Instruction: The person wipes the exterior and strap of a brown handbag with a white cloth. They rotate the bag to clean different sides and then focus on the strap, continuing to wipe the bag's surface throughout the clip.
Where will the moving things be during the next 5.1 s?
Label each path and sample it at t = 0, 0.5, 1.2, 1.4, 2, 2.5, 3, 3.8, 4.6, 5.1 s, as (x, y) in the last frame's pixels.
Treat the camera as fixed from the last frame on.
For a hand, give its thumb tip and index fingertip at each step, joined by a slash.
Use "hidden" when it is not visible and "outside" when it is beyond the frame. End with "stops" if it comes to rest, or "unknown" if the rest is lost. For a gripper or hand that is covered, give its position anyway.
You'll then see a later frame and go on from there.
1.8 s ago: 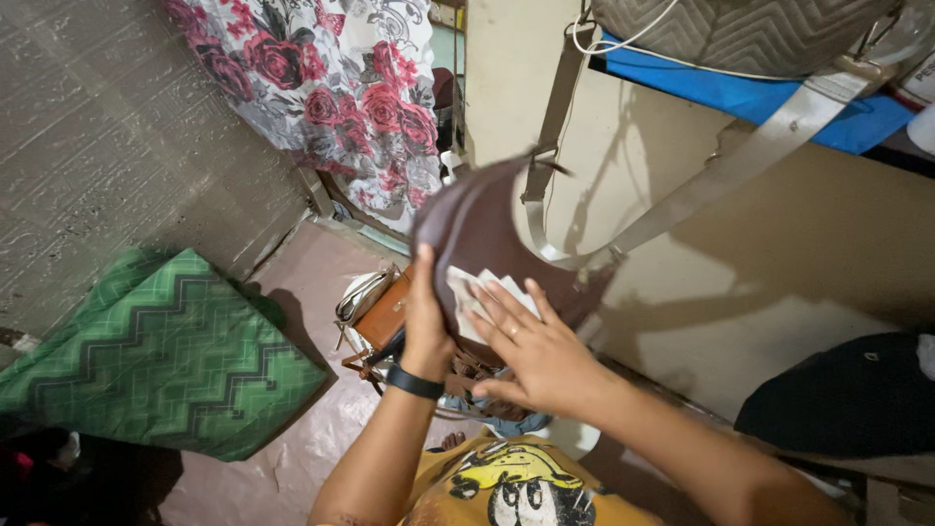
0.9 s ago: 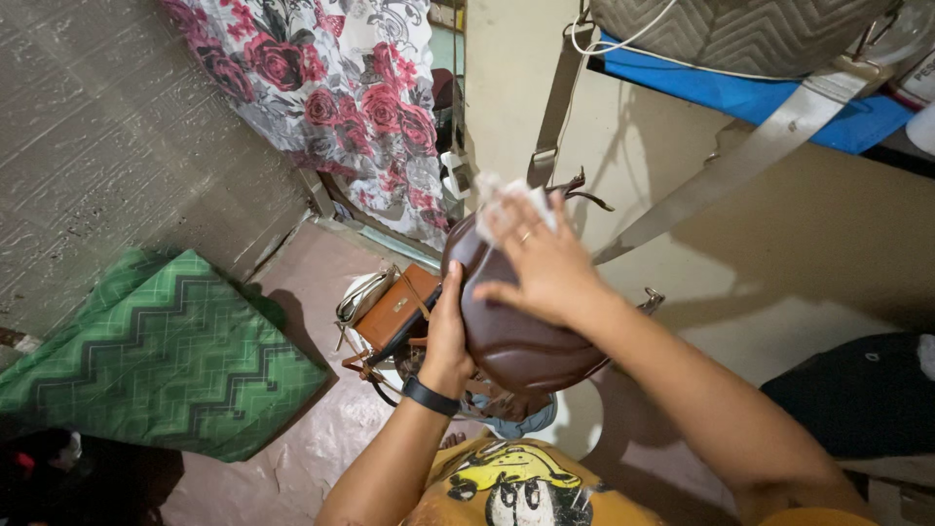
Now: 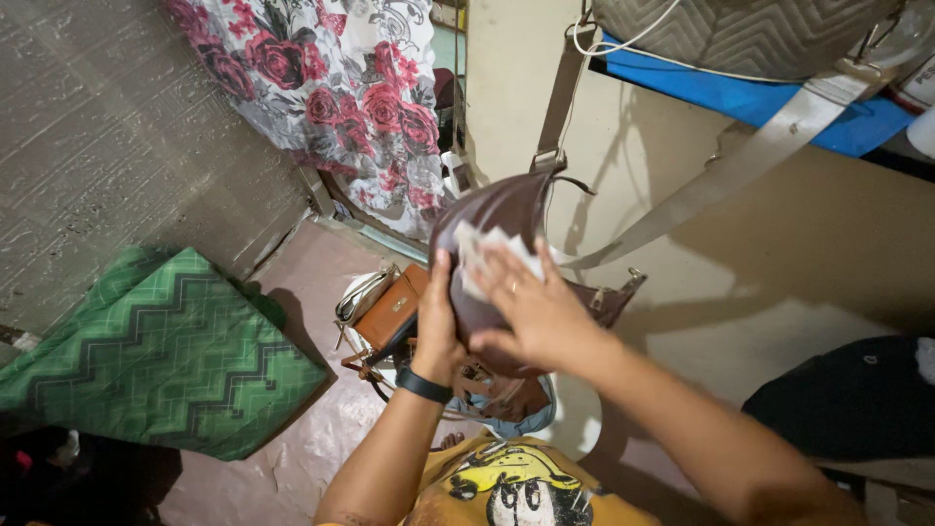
dark brown crescent handbag: (504, 278) (529, 302) (478, 254) (445, 263) (511, 307) (517, 304) (468, 257) (516, 304) (514, 292) (436, 256)
white wiping cloth: (494, 256) (555, 173) (478, 295) (539, 267) (506, 210) (536, 188) (482, 297) (502, 217) (490, 235) (528, 258)
left hand: (438, 255)/(465, 248) (457, 266)/(476, 257) (398, 246)/(441, 235) (372, 247)/(407, 238) (442, 268)/(468, 255) (451, 266)/(471, 253) (396, 249)/(429, 240) (446, 268)/(475, 259) (440, 261)/(468, 250) (367, 243)/(399, 232)
right hand: (473, 348)/(471, 267) (506, 243)/(536, 168) (466, 386)/(462, 303) (508, 348)/(518, 267) (469, 287)/(483, 210) (478, 254)/(514, 179) (474, 396)/(467, 302) (472, 296)/(482, 219) (458, 325)/(463, 240) (509, 345)/(515, 261)

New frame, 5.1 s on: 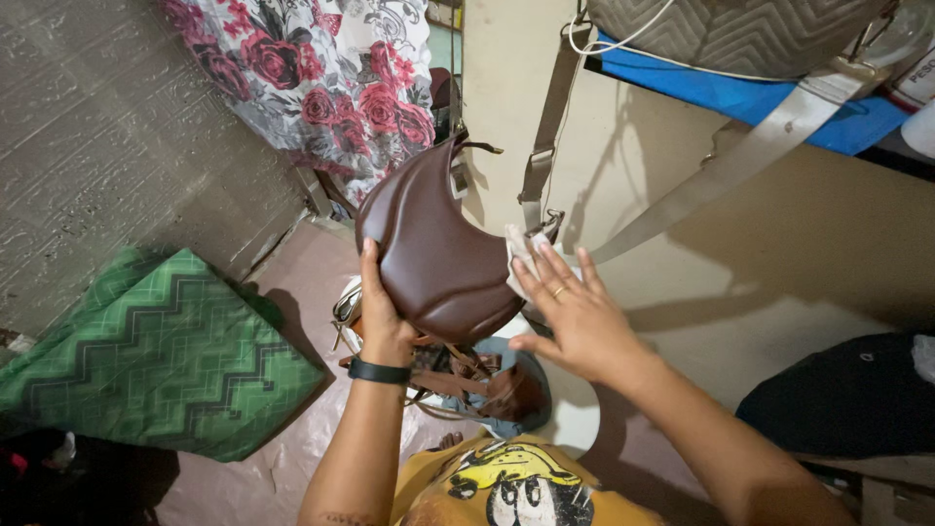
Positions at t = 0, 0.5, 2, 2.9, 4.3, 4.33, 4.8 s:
dark brown crescent handbag: (435, 256) (506, 279) (447, 261) (511, 304) (501, 294) (505, 303) (509, 306)
white wiping cloth: (529, 259) (470, 249) (509, 275) (544, 186) (472, 248) (478, 238) (530, 190)
left hand: (366, 243)/(399, 231) (433, 261)/(462, 247) (382, 247)/(412, 239) (445, 267)/(474, 262) (430, 275)/(458, 260) (433, 276)/(460, 262) (448, 277)/(470, 267)
right hand: (509, 346)/(516, 262) (454, 339)/(452, 253) (493, 367)/(494, 280) (496, 258)/(526, 181) (455, 330)/(452, 263) (460, 317)/(461, 249) (488, 256)/(520, 185)

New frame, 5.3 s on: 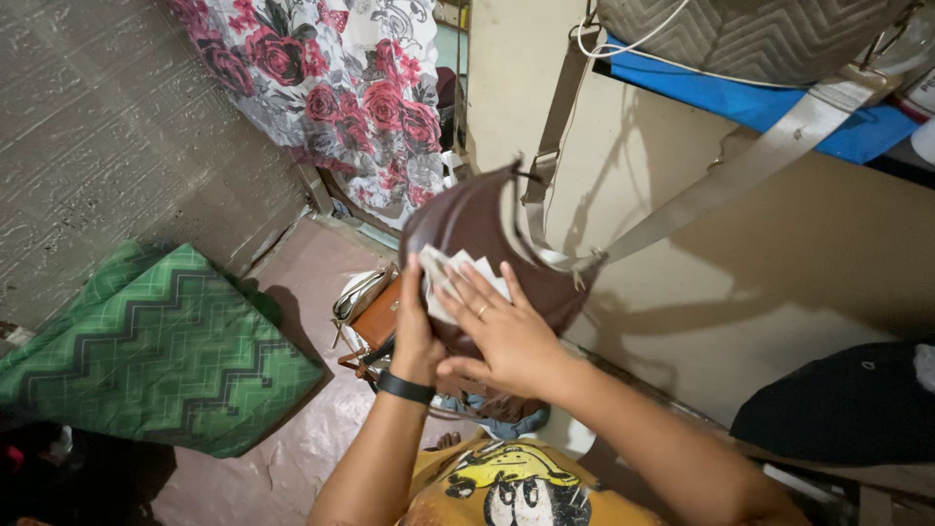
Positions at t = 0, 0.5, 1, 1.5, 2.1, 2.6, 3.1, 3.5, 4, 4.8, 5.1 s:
dark brown crescent handbag: (479, 260) (429, 262) (499, 286) (478, 296) (534, 333) (554, 317) (545, 356) (515, 336) (504, 337) (474, 311) (477, 307)
white wiping cloth: (457, 281) (522, 260) (459, 243) (644, 211) (572, 289) (555, 263) (561, 317) (585, 311) (546, 291) (656, 266) (742, 251)
left hand: (410, 259)/(443, 248) (359, 250)/(390, 237) (421, 269)/(448, 253) (397, 284)/(436, 272) (494, 322)/(494, 311) (552, 332)/(544, 308) (528, 318)/(538, 305) (530, 274)/(536, 270) (533, 231)/(524, 260) (462, 206)/(460, 236) (482, 245)/(476, 239)
right hand: (440, 369)/(441, 285) (500, 343)/(505, 263) (445, 325)/(442, 251) (649, 231)/(650, 208) (613, 266)/(586, 261) (599, 265)/(587, 261) (601, 272)/(589, 253) (603, 277)/(602, 268) (562, 267)/(567, 251) (682, 272)/(673, 252) (753, 255)/(750, 244)

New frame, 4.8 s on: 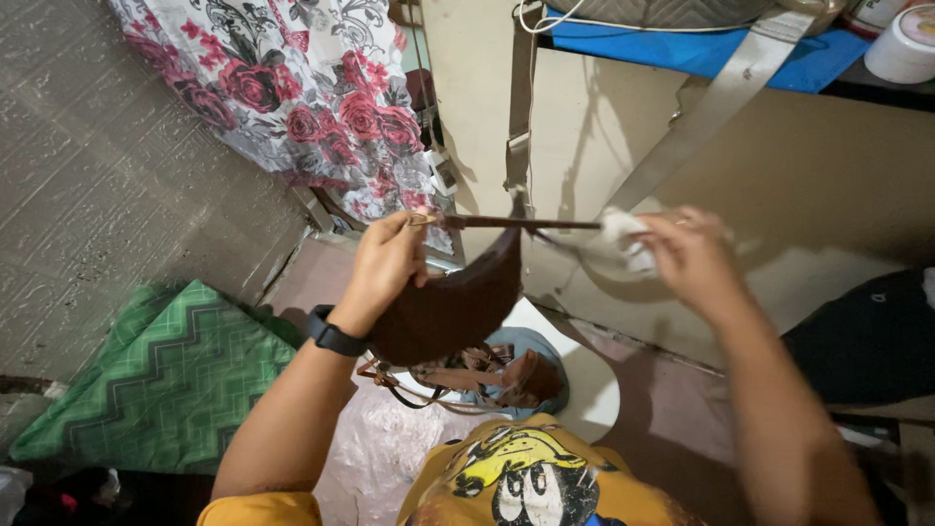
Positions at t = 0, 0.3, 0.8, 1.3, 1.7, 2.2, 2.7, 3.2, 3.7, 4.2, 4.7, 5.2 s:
dark brown crescent handbag: (450, 310) (453, 306) (466, 330) (472, 326) (486, 344) (477, 343) (473, 340) (481, 338) (493, 351) (475, 327) (479, 315) (507, 328)
white wiping cloth: (625, 238) (710, 211) (725, 207) (671, 188) (492, 263) (592, 222) (715, 194) (622, 209) (494, 269) (604, 223) (695, 244) (532, 258)
left hand: (421, 210)/(424, 239) (442, 245)/(437, 239) (484, 273)/(485, 293) (486, 256)/(492, 266) (490, 256)/(498, 273) (478, 260)/(466, 290) (455, 262)/(453, 290) (489, 258)/(495, 283) (496, 261)/(511, 274) (462, 238)/(448, 267) (468, 221)/(476, 250) (506, 233)/(510, 268)
right hand: (651, 241)/(639, 222) (720, 213)/(717, 202) (737, 206)/(732, 193) (680, 205)/(669, 198) (522, 268)/(502, 237) (628, 219)/(601, 205) (735, 201)/(721, 184) (624, 237)/(611, 208) (528, 267)/(512, 242) (635, 231)/(617, 206) (709, 241)/(698, 233) (567, 255)/(533, 211)

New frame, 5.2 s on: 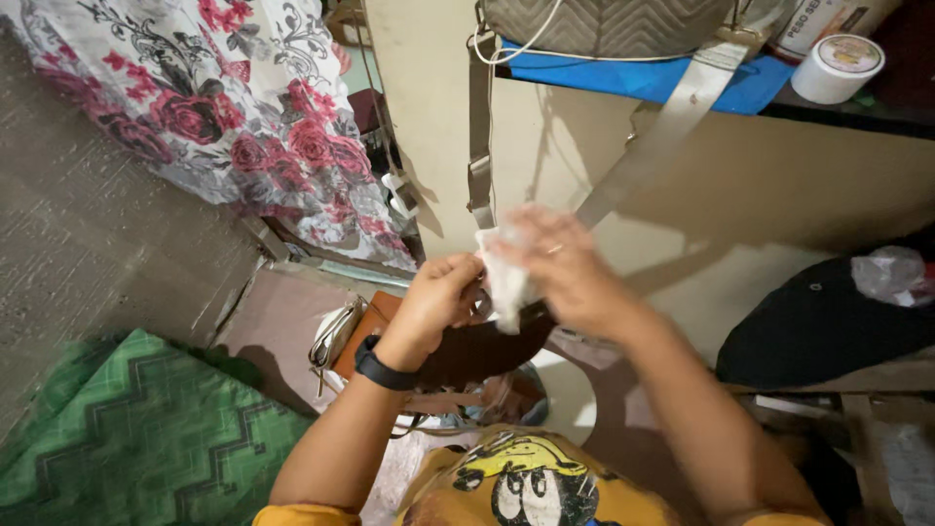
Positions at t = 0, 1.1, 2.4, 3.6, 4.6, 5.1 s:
dark brown crescent handbag: (485, 348) (475, 374) (475, 356) (477, 370) (497, 366) (490, 365)
white wiping cloth: (504, 278) (653, 204) (651, 220) (646, 217) (485, 282) (524, 254)
left hand: (476, 255)/(482, 288) (444, 286)/(438, 323) (462, 268)/(462, 300) (450, 281)/(446, 318) (473, 265)/(491, 291) (476, 272)/(475, 310)
right hand: (536, 272)/(501, 232) (683, 213)/(663, 186) (679, 220)/(650, 186) (669, 218)/(654, 201) (506, 284)/(482, 236) (553, 249)/(526, 226)

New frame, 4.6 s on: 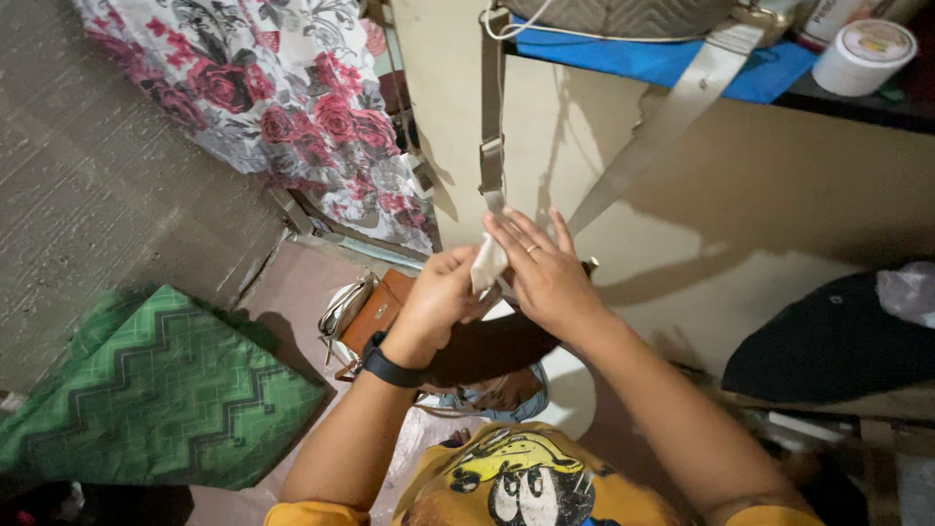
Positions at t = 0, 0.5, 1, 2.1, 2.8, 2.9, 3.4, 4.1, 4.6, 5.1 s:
dark brown crescent handbag: (494, 348) (488, 347) (475, 349) (497, 346) (491, 345) (487, 347) (472, 349) (483, 344) (497, 357) (479, 357)
white wiping cloth: (488, 263) (531, 239) (663, 205) (489, 259) (612, 213) (634, 211) (685, 232) (485, 267) (513, 250) (647, 204)
left hand: (479, 245)/(495, 273) (479, 253)/(476, 291) (447, 250)/(442, 287) (482, 247)/(498, 272) (466, 254)/(463, 291) (462, 254)/(459, 292) (430, 254)/(429, 290) (470, 254)/(477, 280) (482, 265)/(484, 299) (448, 262)/(447, 299)
right hand: (510, 267)/(488, 216) (562, 236)/(536, 209) (691, 215)/(673, 192) (509, 258)/(483, 216) (641, 221)/(619, 195) (663, 218)/(644, 191) (704, 228)/(696, 210) (523, 274)/(489, 220) (548, 247)/(516, 217) (665, 215)/(650, 190)

